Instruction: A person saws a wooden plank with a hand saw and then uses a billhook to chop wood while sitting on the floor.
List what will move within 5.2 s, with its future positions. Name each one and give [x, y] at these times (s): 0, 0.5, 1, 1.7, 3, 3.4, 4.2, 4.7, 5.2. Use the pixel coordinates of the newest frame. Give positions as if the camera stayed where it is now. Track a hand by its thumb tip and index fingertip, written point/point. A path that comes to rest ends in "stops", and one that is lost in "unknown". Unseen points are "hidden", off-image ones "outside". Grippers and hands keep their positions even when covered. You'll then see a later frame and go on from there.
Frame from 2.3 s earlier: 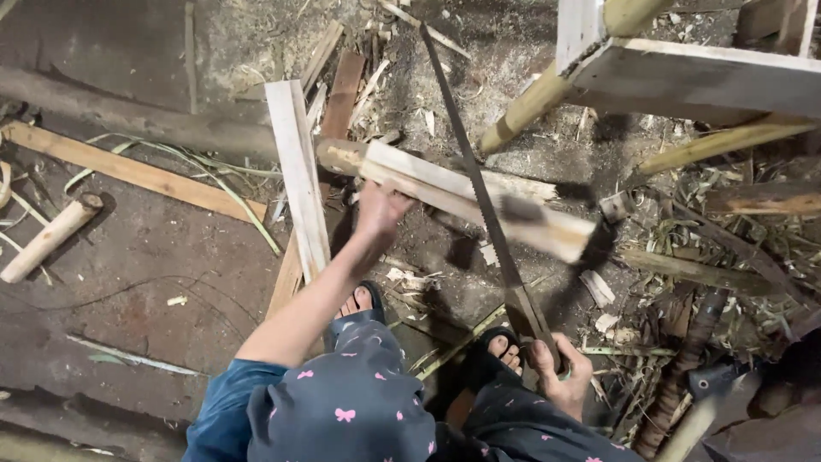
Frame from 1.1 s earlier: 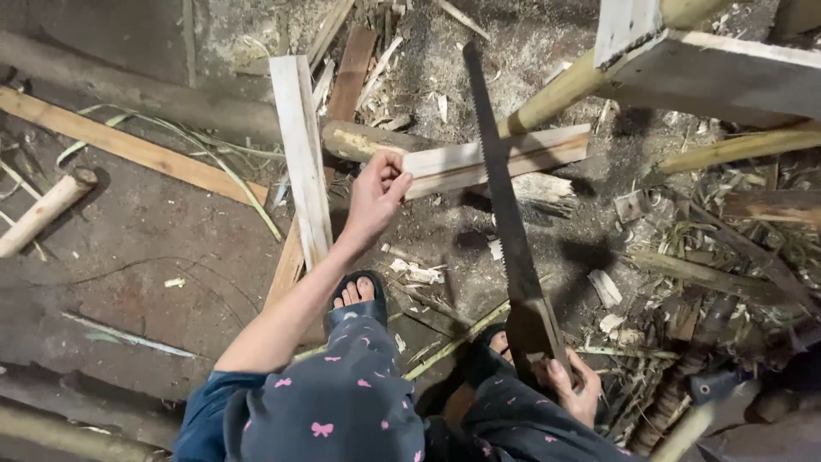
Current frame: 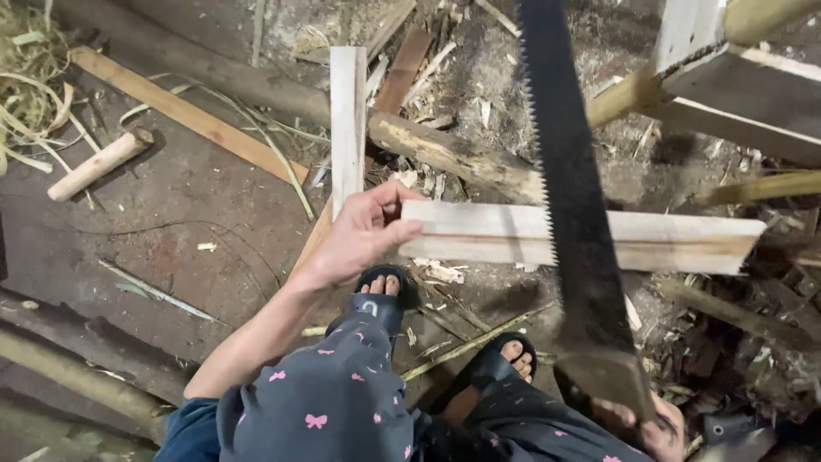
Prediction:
hand saw with wooden handle: [580, 218] [613, 209] [651, 199] [539, 218] [519, 201] [513, 203] [514, 213] [519, 203] [549, 198]
short pale plank with brown streak: [577, 239] [611, 273] [610, 263] [576, 179] [582, 165] [586, 161] [583, 165] [586, 202] [490, 174]
left hand: [422, 234]/[425, 214] [425, 246]/[434, 223] [433, 244]/[441, 222] [483, 172]/[481, 168] [478, 164]/[480, 158] [475, 154]/[485, 139] [483, 187]/[480, 184] [486, 190]/[482, 181] [441, 127]/[455, 134]

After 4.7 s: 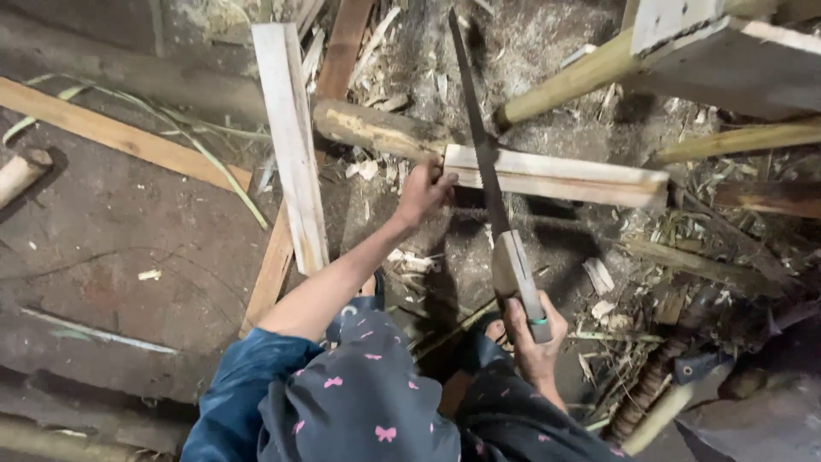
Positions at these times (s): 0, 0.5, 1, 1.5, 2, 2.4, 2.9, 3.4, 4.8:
hand saw with wooden handle: [491, 190] [522, 183] [528, 178] [509, 185] [487, 179] [475, 166] [467, 163] [465, 157] [462, 132]
short pale plank with brown streak: [555, 177] [457, 161] [350, 121] [358, 131] [357, 139] [360, 140] [357, 136] [356, 134] [353, 126]
left hand: [453, 175]/[447, 164] [398, 114]/[413, 119] [463, 117]/[466, 107] [423, 144]/[442, 104] [437, 150]/[435, 109] [450, 141]/[436, 113] [446, 132]/[432, 119] [439, 130]/[431, 122] [433, 119]/[430, 113]
right hand: [511, 305]/[512, 307] [560, 335]/[558, 330] [555, 324]/[556, 320] [535, 332]/[536, 326] [503, 303]/[503, 310] [491, 291]/[491, 301] [481, 293]/[482, 297] [478, 282]/[478, 290] [471, 254]/[473, 266]

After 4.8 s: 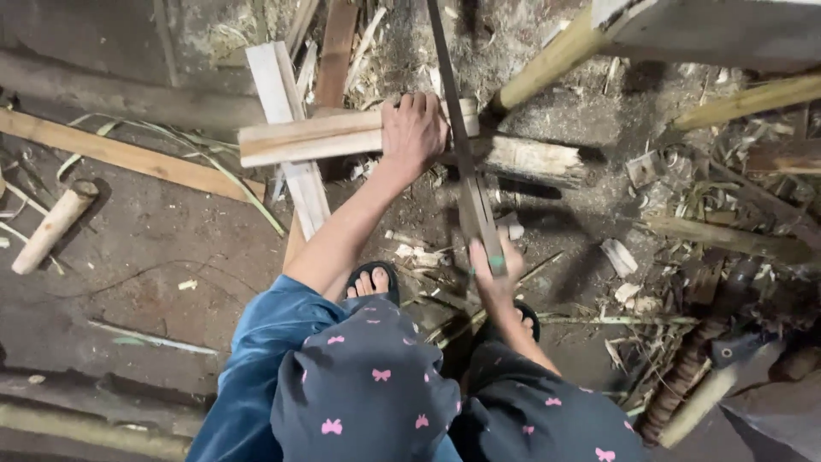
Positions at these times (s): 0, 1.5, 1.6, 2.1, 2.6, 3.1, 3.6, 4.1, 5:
hand saw with wooden handle: [458, 128] [468, 160] [466, 158] [466, 159] [465, 159] [466, 164] [459, 136] [462, 136] [465, 153]
right hand: [477, 248]/[480, 260] [481, 274]/[489, 287] [483, 277]/[492, 290] [476, 274]/[493, 273] [488, 282]/[491, 294] [490, 284]/[495, 296] [484, 256]/[486, 262] [476, 259]/[498, 257] [481, 237]/[484, 246]

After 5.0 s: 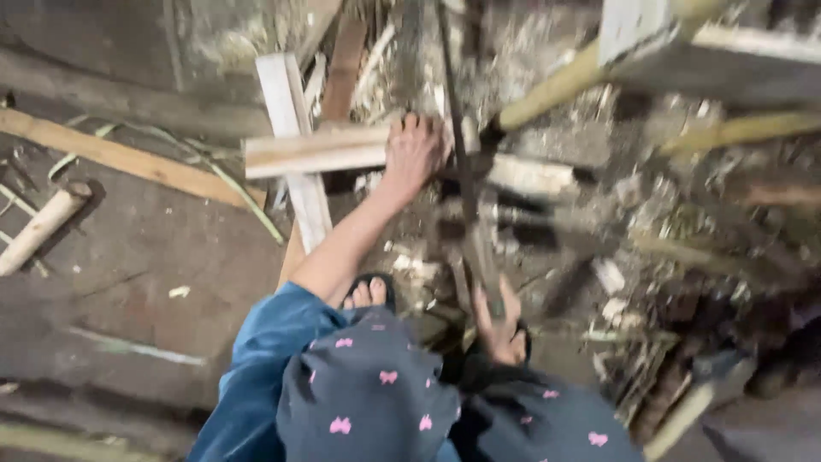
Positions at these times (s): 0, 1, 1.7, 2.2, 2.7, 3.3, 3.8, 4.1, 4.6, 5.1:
hand saw with wooden handle: [462, 160] [468, 169] [459, 150] [469, 161] [480, 183] [479, 185] [479, 190] [481, 192] [482, 174] [477, 175]
short pale plank with brown streak: [361, 146] [355, 141] [353, 139] [350, 133] [368, 146] stops
right hand: [475, 242]/[478, 251] [486, 286]/[488, 303] [483, 262]/[489, 280] [487, 285]/[493, 292] [500, 304]/[501, 320] [498, 305]/[500, 314] [501, 315]/[504, 325] [500, 317]/[503, 327] [503, 296]/[503, 308] [499, 298]/[499, 310]

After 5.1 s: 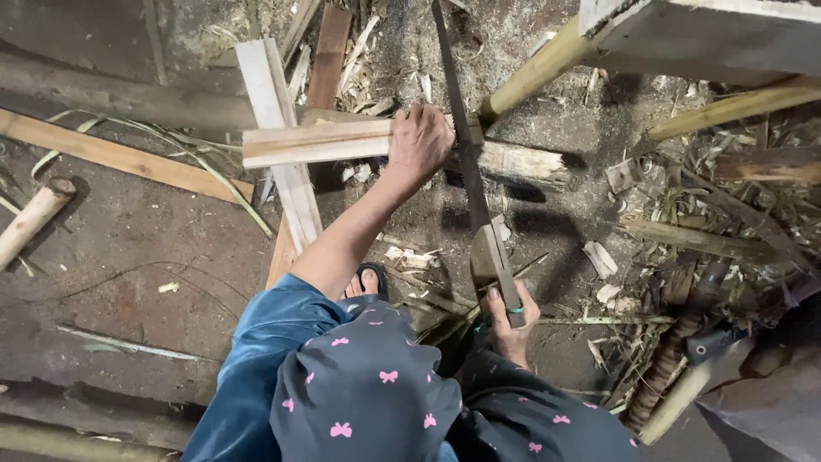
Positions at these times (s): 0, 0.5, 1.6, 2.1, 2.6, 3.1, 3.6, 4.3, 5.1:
hand saw with wooden handle: [468, 164] [475, 163] [470, 168] [471, 182] [474, 180] [467, 176] [471, 186] [476, 204] [487, 178]
right hand: [491, 288]/[492, 300] [490, 285]/[494, 293] [491, 287]/[492, 297] [492, 290]/[496, 302] [497, 293]/[501, 306] [489, 283]/[493, 294] [498, 297]/[500, 308] [516, 335]/[516, 320] [507, 311]/[512, 308]

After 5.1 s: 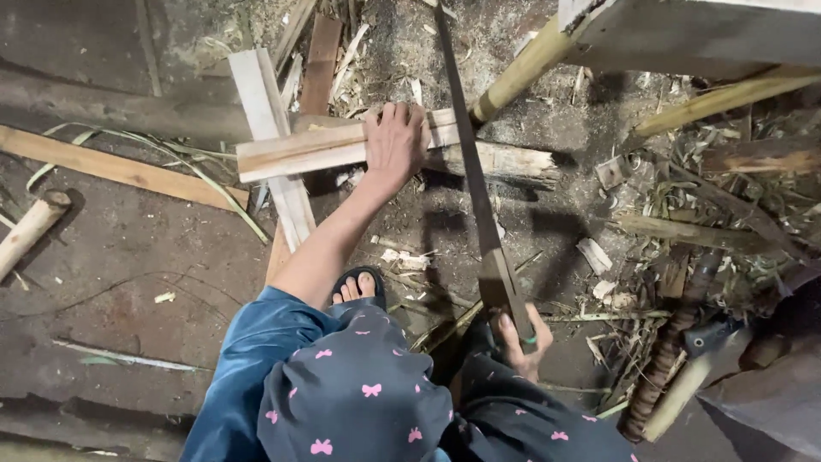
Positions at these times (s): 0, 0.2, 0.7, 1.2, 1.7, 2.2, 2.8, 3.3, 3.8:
hand saw with wooden handle: [477, 184] [459, 163] [452, 147] [457, 159] [460, 165] [449, 140] [456, 173] [459, 172] [452, 150]
right hand: [501, 315]/[506, 312] [485, 282]/[491, 289] [481, 268]/[483, 282] [476, 282]/[480, 291] [486, 289]/[490, 299] [473, 258]/[479, 270] [481, 288]/[483, 299] [483, 291]/[486, 302] [476, 291]/[477, 285]

